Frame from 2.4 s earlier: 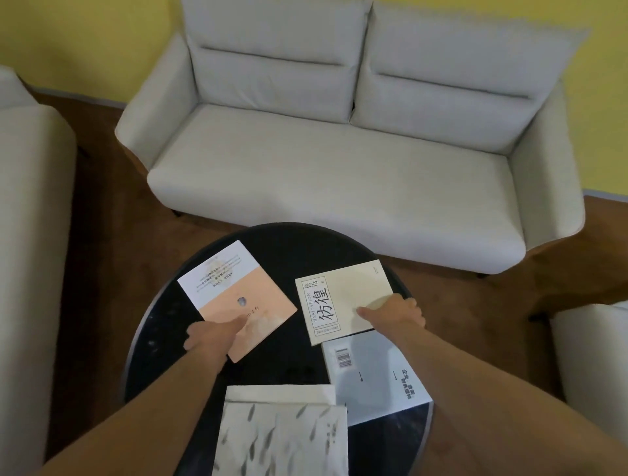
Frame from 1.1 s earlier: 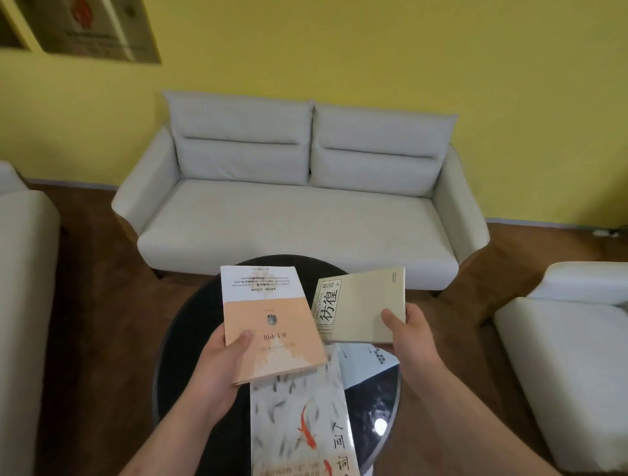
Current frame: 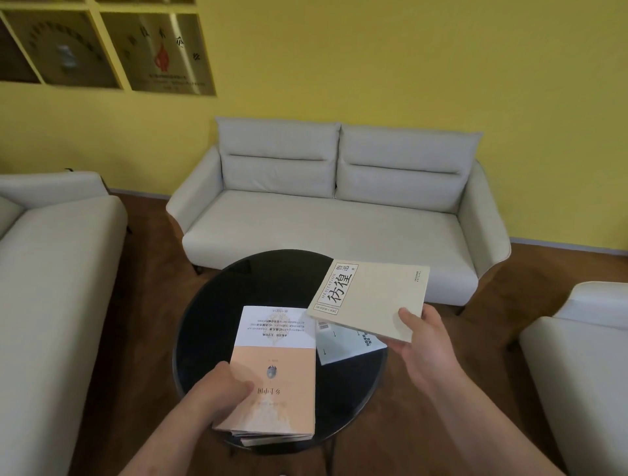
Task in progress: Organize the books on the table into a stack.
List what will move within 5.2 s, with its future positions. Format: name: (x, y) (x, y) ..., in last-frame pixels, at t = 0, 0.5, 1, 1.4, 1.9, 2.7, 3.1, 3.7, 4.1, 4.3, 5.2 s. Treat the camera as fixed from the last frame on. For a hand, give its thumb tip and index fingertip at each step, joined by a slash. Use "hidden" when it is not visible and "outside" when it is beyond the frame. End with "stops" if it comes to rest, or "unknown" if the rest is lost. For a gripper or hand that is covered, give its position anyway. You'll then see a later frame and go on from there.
peach and white book: (272, 371) (284, 426) (284, 426) (284, 426) (284, 426) (269, 428) (305, 405) stops
cream book with black title: (371, 298) (327, 309) (300, 349) (284, 376) (282, 366) (275, 367) stops
light blue book: (345, 343) (345, 343) (345, 343) (345, 343) (345, 343) (345, 343) (345, 343) (345, 336) (366, 333) (391, 354) (344, 366)
left hand: (249, 382)/(233, 374) (301, 322)/(309, 331) (267, 333)/(279, 325) (262, 354)/(255, 343) (252, 358)/(258, 351) (259, 371)/(250, 344) (317, 309)/(310, 297) (312, 309)/(310, 312) (304, 307)/(304, 312) (306, 311)/(305, 307) (322, 392)/(323, 379)
right hand: (398, 314)/(399, 303) (347, 353)/(341, 317) (344, 336)/(334, 337) (312, 374)/(320, 368) (312, 357)/(306, 344) (303, 367)/(310, 338) (349, 345)/(348, 344) (381, 345)/(387, 350) (394, 332)/(398, 330) (414, 335)/(421, 331) (374, 338)/(377, 308)

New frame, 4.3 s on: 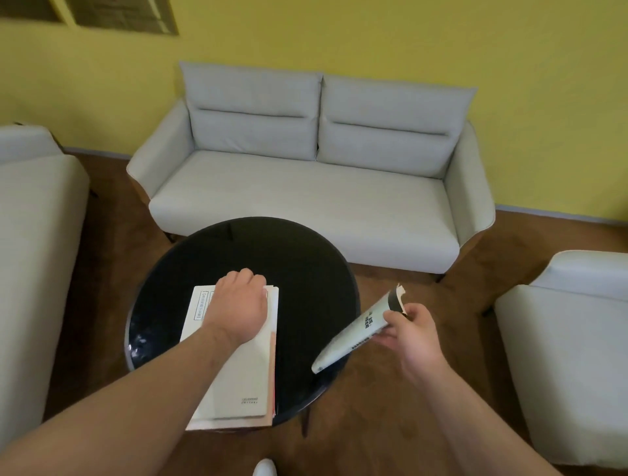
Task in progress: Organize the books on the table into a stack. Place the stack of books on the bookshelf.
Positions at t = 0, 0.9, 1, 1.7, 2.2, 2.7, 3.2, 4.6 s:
light blue book: (359, 331) (297, 365) (285, 368) (243, 389) (225, 361) (220, 354) (227, 356) (259, 338)
left hand: (264, 287)/(264, 282) (264, 388)/(266, 373) (252, 389)/(258, 375) (194, 318)/(199, 305) (174, 363)/(166, 382) (197, 327)/(200, 300) (199, 333)/(207, 333) (192, 332)/(237, 334)
right hand: (383, 313)/(391, 307) (327, 327)/(334, 289) (328, 341)/(335, 316) (246, 335)/(238, 339) (250, 339)/(272, 307) (246, 322)/(261, 292) (244, 325)/(245, 327) (271, 303)/(263, 309)

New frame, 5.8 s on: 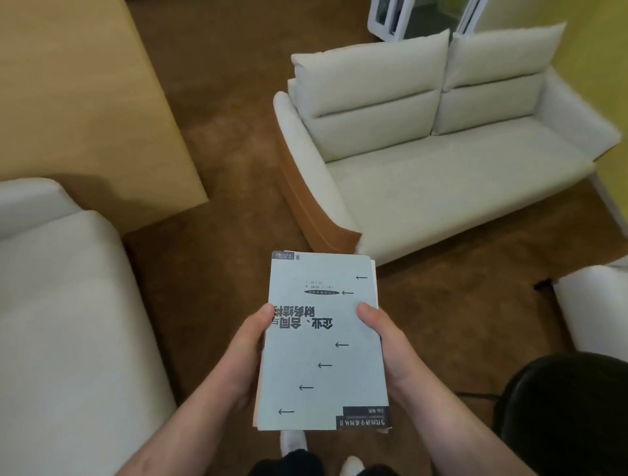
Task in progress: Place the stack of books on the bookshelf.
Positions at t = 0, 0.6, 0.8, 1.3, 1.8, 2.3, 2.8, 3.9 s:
light blue book: (323, 341) (258, 211) (257, 168) (244, 108) (223, 51) (234, 18) outside outside
left hand: (278, 303)/(310, 320) (229, 190)/(245, 209) (227, 143)/(244, 166) (216, 89)/(231, 104) (202, 35)/(211, 55) (216, 2)/(224, 22) outside/(214, 2) outside
right hand: (346, 311)/(331, 302) (272, 186)/(267, 196) (270, 144)/(261, 158) (248, 81)/(251, 107) (227, 27)/(233, 56) (241, 1)/(243, 17) outside outside

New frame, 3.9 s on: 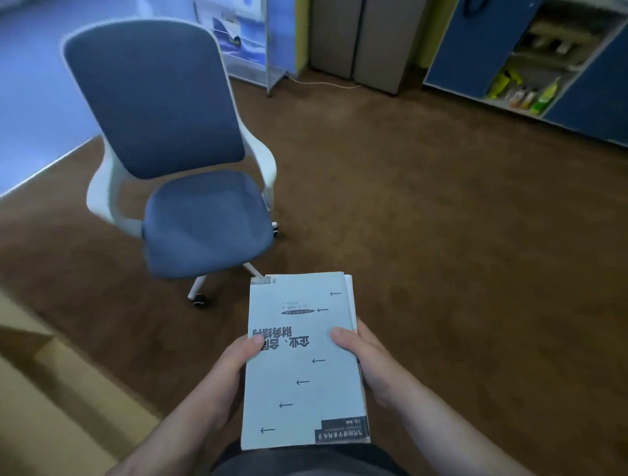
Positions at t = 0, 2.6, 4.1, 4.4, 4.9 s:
light blue book: (303, 359) outside outside outside outside
left hand: (276, 344)/(287, 343) outside outside outside outside
right hand: (328, 333)/(322, 310) outside outside outside outside

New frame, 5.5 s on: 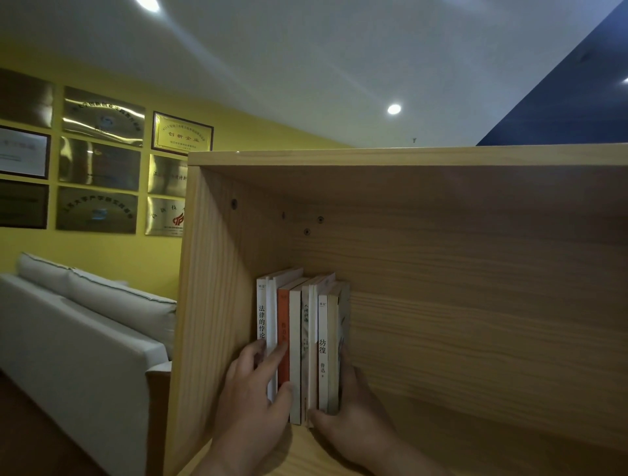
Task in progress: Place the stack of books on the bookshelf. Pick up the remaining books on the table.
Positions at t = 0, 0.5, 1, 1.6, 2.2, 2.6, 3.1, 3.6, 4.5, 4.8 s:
cream book with black title: (324, 351) (324, 351) (324, 352) (323, 360) (323, 364) (323, 364) hidden hidden hidden hidden
light blue book: (344, 343) (344, 341) (345, 342) (344, 349) (343, 357) (343, 357) hidden hidden hidden hidden
stack of books with koi fish cover: (286, 339) (286, 337) (286, 340) (285, 349) (282, 353) (282, 353) hidden hidden hidden hidden
left hand: (292, 372)/(283, 328) (287, 377)/(290, 324) (287, 382)/(284, 334) (289, 428)/(288, 373) outside outside outside outside outside outside
right hand: (302, 409)/(340, 335) (298, 404)/(342, 334) (300, 411)/(341, 335) (323, 390)/(344, 362) outside outside outside outside outside (47, 418)/(52, 430)

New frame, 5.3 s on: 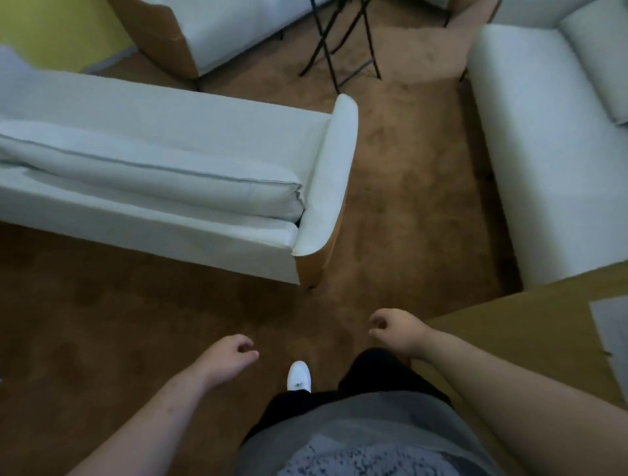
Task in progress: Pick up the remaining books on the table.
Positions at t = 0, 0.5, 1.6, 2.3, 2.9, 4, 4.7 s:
left hand: (259, 347)/(255, 335) (328, 241)/(324, 243) (387, 91)/(383, 100) (406, 25)/(406, 29) outside outside outside
right hand: (372, 327)/(371, 318) (421, 265)/(420, 267) (464, 110)/(460, 117) (480, 45)/(476, 53) outside/(462, 4) outside outside

